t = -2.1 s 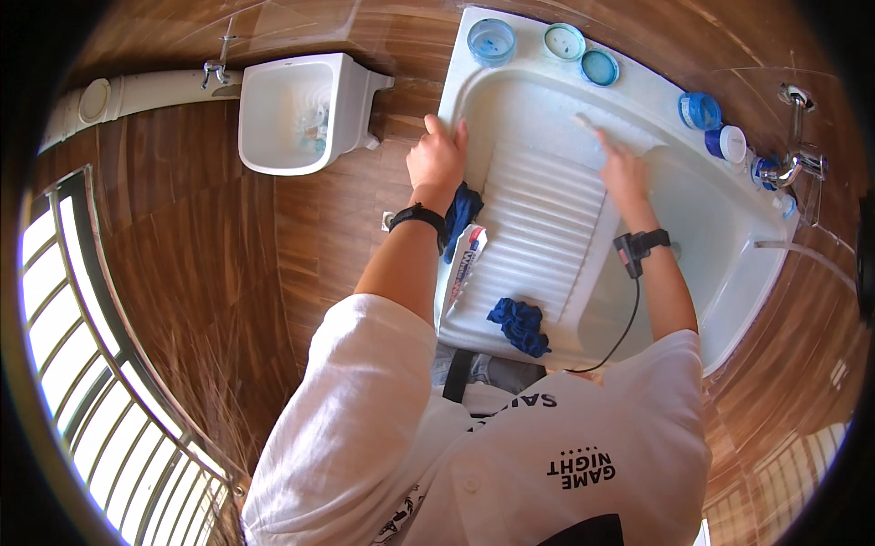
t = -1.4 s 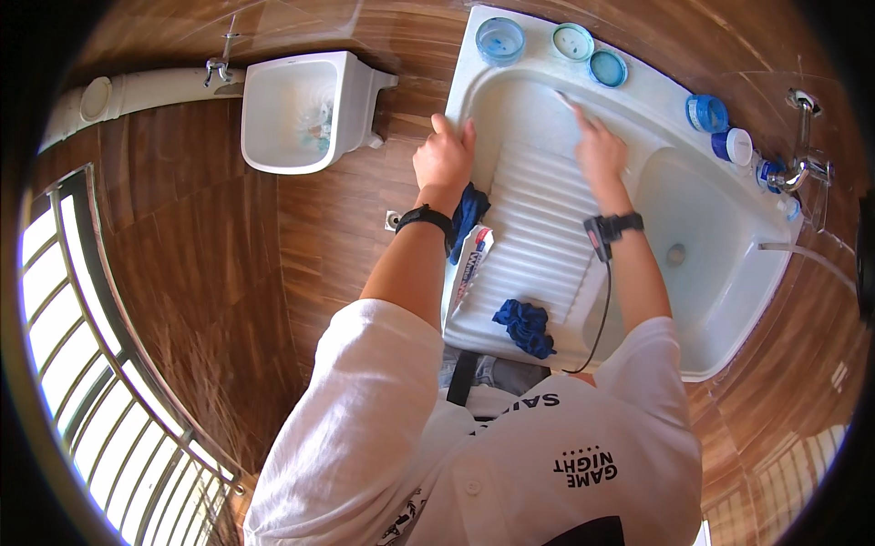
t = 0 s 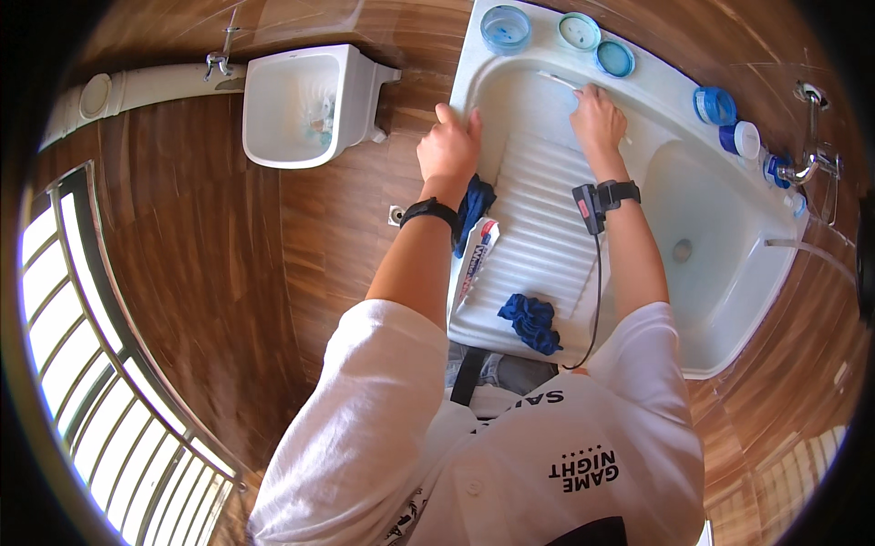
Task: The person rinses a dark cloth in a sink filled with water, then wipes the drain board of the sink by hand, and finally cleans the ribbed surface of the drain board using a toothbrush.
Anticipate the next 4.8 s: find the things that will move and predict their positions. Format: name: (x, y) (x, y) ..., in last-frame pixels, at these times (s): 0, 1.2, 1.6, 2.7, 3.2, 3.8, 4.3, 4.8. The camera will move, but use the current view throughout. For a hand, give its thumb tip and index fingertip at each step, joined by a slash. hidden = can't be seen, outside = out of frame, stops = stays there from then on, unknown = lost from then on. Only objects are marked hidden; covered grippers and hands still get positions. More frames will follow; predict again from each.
white toothbrush: (580, 91) (671, 144) (644, 147) (609, 110) (589, 101) (540, 110) (560, 89) (547, 87)
right hand: (589, 97)/(594, 98) (669, 154)/(672, 148) (645, 163)/(644, 161) (609, 134)/(607, 127) (594, 117)/(590, 111) (560, 115)/(555, 107) (557, 90)/(560, 87) (543, 88)/(544, 88)

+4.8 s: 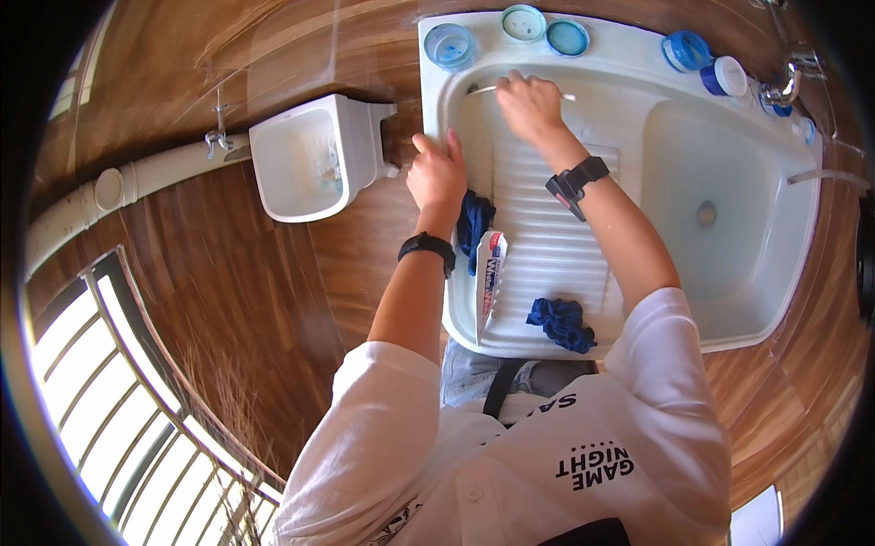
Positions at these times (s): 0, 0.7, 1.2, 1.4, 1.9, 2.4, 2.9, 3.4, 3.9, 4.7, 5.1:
white toothbrush: (517, 89) (474, 148) (484, 138) (495, 168) (630, 124) (557, 110) (492, 130) (469, 158) (478, 132) (477, 162) (617, 149)
right hand: (512, 91)/(514, 90) (474, 131)/(475, 142) (469, 147)/(472, 157) (475, 149)/(486, 169) (624, 137)/(627, 115) (557, 129)/(563, 100) (501, 146)/(494, 122) (470, 169)/(474, 165) (471, 160)/(478, 153) (479, 174)/(482, 169) (610, 173)/(612, 133)

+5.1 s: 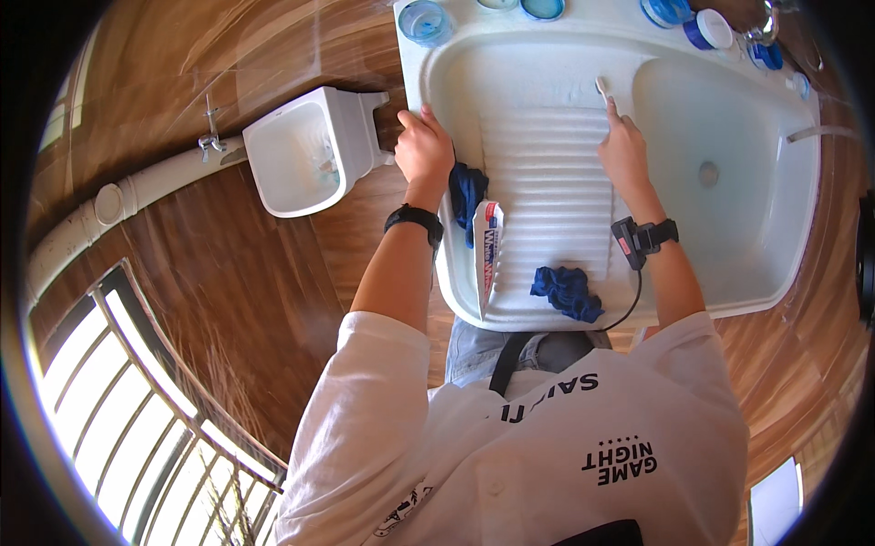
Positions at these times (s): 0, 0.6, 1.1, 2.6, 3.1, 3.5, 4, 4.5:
white toothbrush: (612, 111) (613, 114) (507, 108) (461, 104) (460, 113) (492, 117) (485, 111) (474, 162)
right hand: (608, 136)/(606, 95) (602, 138)/(602, 95) (503, 130)/(499, 94) (459, 120)/(453, 111) (462, 116)/(459, 109) (499, 122)/(487, 112) (506, 122)/(477, 106) (474, 168)/(475, 165)

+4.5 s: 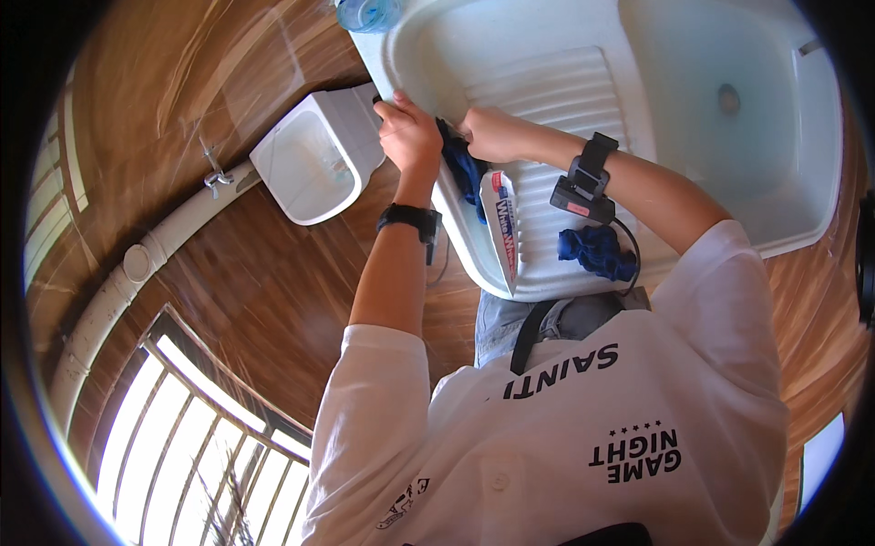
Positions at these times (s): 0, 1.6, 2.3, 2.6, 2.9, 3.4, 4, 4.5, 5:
white toothbrush: (468, 135) (446, 124) (447, 125) (446, 123) (450, 117) (461, 133) (469, 102) (487, 102) (487, 74)
dark blue cloth: (463, 169) (463, 169) (463, 169) (463, 169) (463, 169) (463, 169) (463, 169) (468, 168) (446, 111)
toothpaste tube: (502, 224) (502, 224) (502, 224) (502, 224) (502, 224) (502, 224) (502, 224) (502, 224) (483, 170)
right hand: (468, 142)/(470, 138) (446, 136)/(448, 132) (448, 134)/(451, 129) (450, 137)/(454, 135) (455, 140)/(459, 135) (457, 139)/(460, 130) (486, 132)/(467, 125) (497, 106)/(469, 116) (489, 75)/(464, 79)

